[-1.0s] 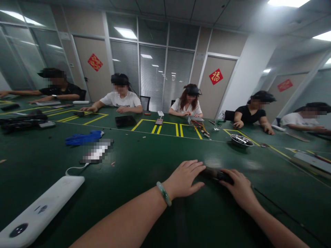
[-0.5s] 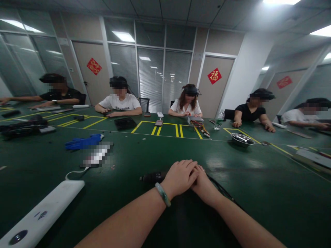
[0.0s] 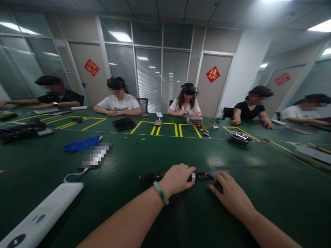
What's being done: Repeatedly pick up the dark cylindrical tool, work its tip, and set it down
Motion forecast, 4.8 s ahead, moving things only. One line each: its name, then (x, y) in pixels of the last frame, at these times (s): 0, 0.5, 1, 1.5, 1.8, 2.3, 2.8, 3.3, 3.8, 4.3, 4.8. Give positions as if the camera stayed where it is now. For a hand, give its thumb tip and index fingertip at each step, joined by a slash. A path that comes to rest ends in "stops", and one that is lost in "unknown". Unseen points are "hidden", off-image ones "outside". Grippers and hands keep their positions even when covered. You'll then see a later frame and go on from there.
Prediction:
left hand: (196, 183)/(196, 170) (193, 180)/(194, 167) (196, 180)/(195, 172) (199, 183)/(199, 177) (200, 182)/(200, 178) (197, 185)/(197, 182) (199, 184)/(197, 183) (199, 184)/(196, 183) (199, 185)/(197, 183) (199, 184)/(197, 182) (199, 185)/(198, 179)
right hand: (212, 185)/(215, 184) (213, 178)/(213, 178) (214, 178)/(212, 177) (207, 181)/(206, 180) (213, 185)/(211, 181) (207, 184)/(205, 185) (207, 186)/(205, 186) (208, 186)/(206, 186) (206, 185)/(206, 186) (205, 184)/(204, 185) (203, 182)/(200, 181)

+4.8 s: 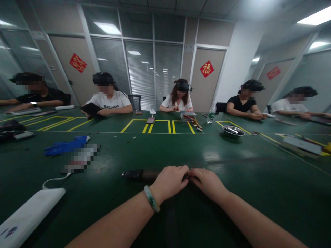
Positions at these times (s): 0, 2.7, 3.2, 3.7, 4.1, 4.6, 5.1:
dark cylindrical corded electric screwdriver: (154, 176) (295, 182) (292, 180) (260, 167) (185, 162) (153, 171) (151, 171)
right hand: (193, 179)/(190, 177) (306, 192)/(324, 196) (312, 190)/(319, 193) (277, 176)/(279, 170) (195, 166)/(193, 158) (176, 179)/(172, 164) (204, 166)/(205, 168)

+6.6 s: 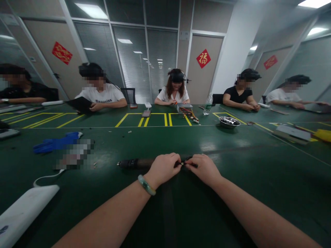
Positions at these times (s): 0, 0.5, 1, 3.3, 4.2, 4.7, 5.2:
dark cylindrical corded electric screwdriver: (149, 163) (149, 163) (148, 163) (266, 160) (266, 160) (269, 155) (266, 152)
right hand: (188, 165)/(186, 165) (188, 165)/(188, 165) (186, 164)/(184, 164) (157, 195)/(149, 169) (179, 166)/(174, 150) (269, 158)/(285, 160) (271, 156)/(277, 156)

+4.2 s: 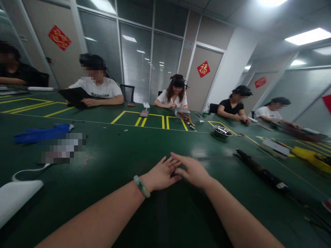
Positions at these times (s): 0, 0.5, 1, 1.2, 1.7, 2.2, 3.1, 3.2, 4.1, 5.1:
dark cylindrical corded electric screwdriver: (259, 169) (257, 166) (254, 163) (250, 164) (187, 157) (154, 165) stops
left hand: (179, 180)/(183, 164) (181, 178)/(183, 163) (183, 178)/(184, 160) (183, 178)/(184, 159) (181, 173)/(186, 153) (177, 169)/(181, 150) (173, 171)/(180, 164) (177, 174)/(182, 166) (181, 170)/(181, 168) (181, 169)/(180, 169)
right hand: (176, 170)/(172, 153) (256, 169)/(269, 171) (258, 167)/(263, 167) (251, 166)/(257, 165) (190, 161)/(190, 154) (187, 165)/(187, 156) (195, 163)/(194, 163) (194, 166)/(192, 166) (188, 169)/(187, 170) (186, 169)/(186, 171)

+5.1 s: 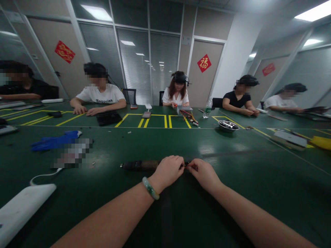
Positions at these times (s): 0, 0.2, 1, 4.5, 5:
dark cylindrical corded electric screwdriver: (153, 165) (153, 166) (153, 165) hidden (223, 150)

